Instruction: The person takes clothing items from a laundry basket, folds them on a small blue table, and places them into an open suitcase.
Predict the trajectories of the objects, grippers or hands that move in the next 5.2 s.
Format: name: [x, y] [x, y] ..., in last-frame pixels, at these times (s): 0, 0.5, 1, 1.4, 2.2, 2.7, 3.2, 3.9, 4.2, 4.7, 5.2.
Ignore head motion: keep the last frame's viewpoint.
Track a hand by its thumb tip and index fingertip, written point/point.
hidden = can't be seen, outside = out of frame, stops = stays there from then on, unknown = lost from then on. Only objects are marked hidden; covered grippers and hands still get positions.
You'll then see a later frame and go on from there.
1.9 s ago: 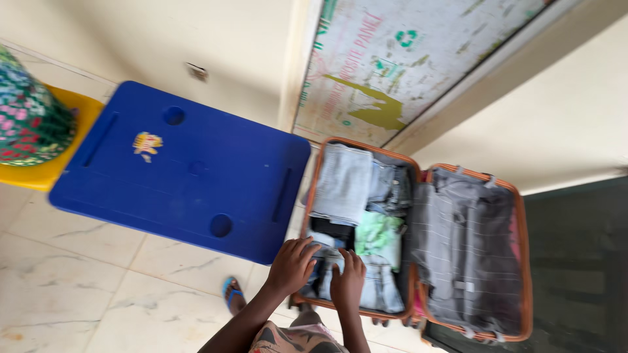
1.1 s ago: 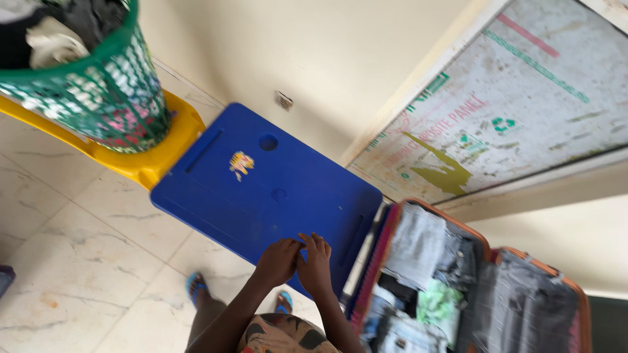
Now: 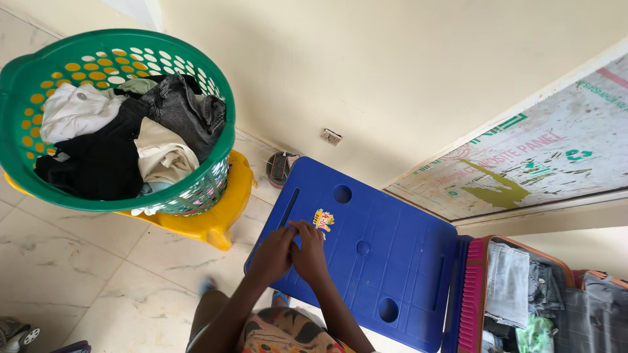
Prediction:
black denim shorts: [186, 113] [186, 113] [186, 113] [162, 100] [139, 71] [170, 177] [270, 243] [326, 242] [365, 259] [416, 263] [401, 272]
left hand: [290, 248]/[296, 232] [175, 161]/[182, 143] [111, 119]/[117, 115] [118, 117]/[121, 113] [126, 114]/[142, 126] [120, 169]/[158, 146] [291, 233]/[296, 204] [301, 225]/[308, 219] [357, 208]/[357, 204] [450, 336]/[470, 318] [412, 282]/[403, 263]
right hand: [293, 244]/[291, 222] [178, 153]/[182, 129] [139, 111]/[169, 78] [142, 100]/[163, 94] [111, 97]/[123, 86] [124, 207]/[120, 193] [263, 287]/[285, 256] [348, 270]/[356, 256] [450, 295]/[467, 282] [404, 296]/[402, 277] [414, 264]/[409, 248]

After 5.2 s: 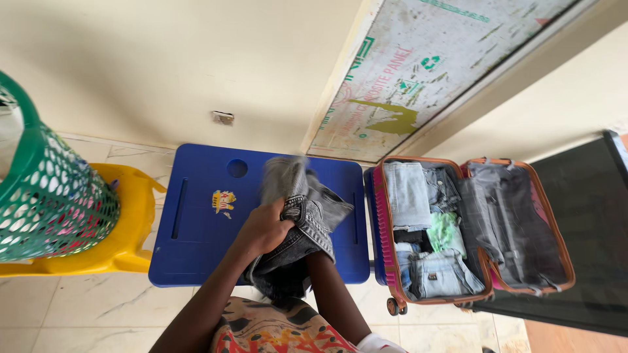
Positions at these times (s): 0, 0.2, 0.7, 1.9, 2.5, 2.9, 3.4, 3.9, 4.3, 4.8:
black denim shorts: [299, 221] [296, 225] [257, 226] [286, 208] [297, 236] [253, 226] [259, 235] [290, 210] [291, 204] [290, 216]
left hand: [291, 224]/[286, 210] [294, 239]/[291, 230] [235, 176]/[229, 175] [200, 199]/[216, 198] [305, 278]/[313, 273] [196, 183]/[203, 179] [194, 207]/[197, 184] [177, 209]/[183, 190] [203, 208]/[205, 202] [229, 251]/[219, 244]
right hand: [297, 208]/[290, 195] [312, 209]/[302, 195] [252, 234]/[243, 227] [397, 190]/[383, 178] [267, 250]/[262, 252] [307, 237]/[304, 237] [310, 223]/[299, 210] [452, 217]/[461, 192] [421, 179]/[429, 175] [289, 273]/[298, 264]

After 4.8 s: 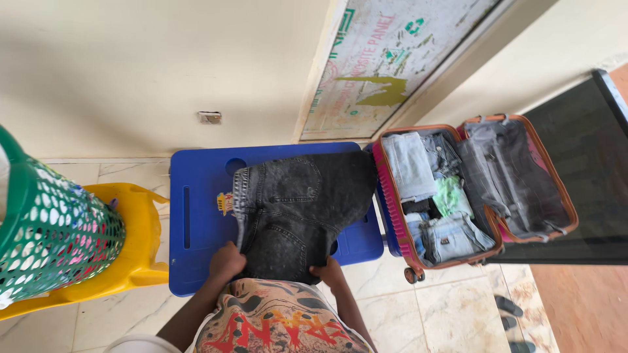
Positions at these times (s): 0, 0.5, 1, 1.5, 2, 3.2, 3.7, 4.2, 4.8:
black denim shorts: [297, 209] [295, 190] [275, 237] [279, 248] [264, 230] [262, 234] [258, 235] [278, 156] [272, 222]
left hand: [244, 254]/[233, 249] [244, 203]/[245, 208] [232, 222]/[242, 214] [216, 222]/[222, 210] [170, 216]/[175, 208] [173, 226]/[174, 217] [162, 242]/[170, 237] [162, 131]/[163, 146] [210, 285]/[200, 293]
right hand: [308, 264]/[314, 253] [374, 204]/[384, 199] [315, 234]/[310, 229] [313, 224]/[303, 220] [367, 215]/[368, 215] [389, 241]/[364, 221] [367, 250]/[354, 242] [472, 138]/[488, 124] [385, 275]/[388, 268]

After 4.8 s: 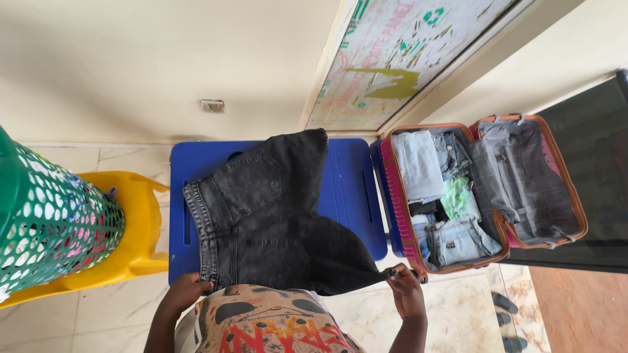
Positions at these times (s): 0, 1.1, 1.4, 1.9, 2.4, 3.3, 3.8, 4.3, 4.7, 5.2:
black denim shorts: [275, 221] [271, 200] [274, 199] [283, 201] [286, 199] [283, 204] [278, 215] [285, 198] [277, 189] [275, 194]
left hand: [211, 284]/[201, 292] [210, 228]/[209, 239] [202, 232]/[202, 242] [191, 246]/[181, 250] [212, 243]/[193, 239] [213, 261]/[219, 255] [198, 272]/[206, 260] [202, 183]/[206, 190] [202, 201]/[197, 205] [213, 219]/[206, 217]
right hand: [390, 279]/[394, 272] [332, 157]/[325, 143] [329, 156]/[330, 143] [351, 183]/[358, 180] [364, 197]/[360, 184] [358, 248]/[367, 232] [393, 289]/[395, 281] [375, 168]/[370, 172] [356, 185]/[359, 176] [353, 187]/[358, 184]

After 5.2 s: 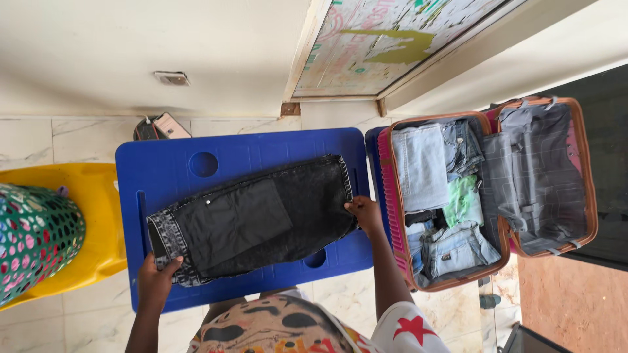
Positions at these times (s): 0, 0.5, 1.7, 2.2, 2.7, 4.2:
black denim shorts: [255, 220] [253, 223] [273, 209] [288, 198] [374, 236] [271, 224]
left hand: [182, 258]/[174, 254] [178, 262]/[169, 258] [321, 158]/[315, 145] [331, 158]/[334, 143] [326, 175]/[330, 156] [211, 218]/[207, 206]
right hand: [347, 204]/[353, 200] [351, 229]/[355, 213] [345, 212]/[356, 214] [349, 207]/[349, 200] [371, 342]/[406, 327] [264, 274]/[278, 259]

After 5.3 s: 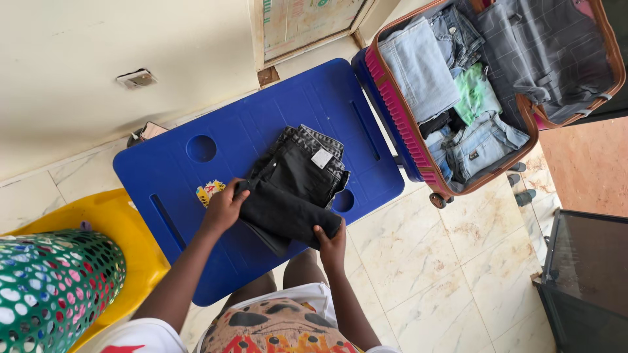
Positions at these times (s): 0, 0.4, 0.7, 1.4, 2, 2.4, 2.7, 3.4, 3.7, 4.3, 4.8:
black denim shorts: [292, 188] [285, 188] [276, 200] [285, 189] [289, 195] [296, 194] [317, 179] [312, 171] [313, 171] [318, 171] [319, 170]
left hand: [249, 192]/[245, 185] [229, 220]/[235, 210] [193, 241]/[213, 229] [284, 142]/[270, 141] [275, 149]/[274, 144] [300, 147]/[298, 144] [280, 160]/[270, 163] [267, 171]/[262, 157] [258, 226]/[268, 184] [263, 174]/[265, 168] [282, 151]/[271, 146]
right hand: [313, 223]/[324, 214] [304, 162]/[327, 131] [309, 138]/[307, 126] [299, 121]/[296, 110] [288, 143]/[290, 110] [317, 145]/[306, 129] [344, 114]/[350, 107] [306, 156]/[310, 127] [284, 257]/[283, 209] [325, 234]/[320, 221] [326, 210]/[338, 199]

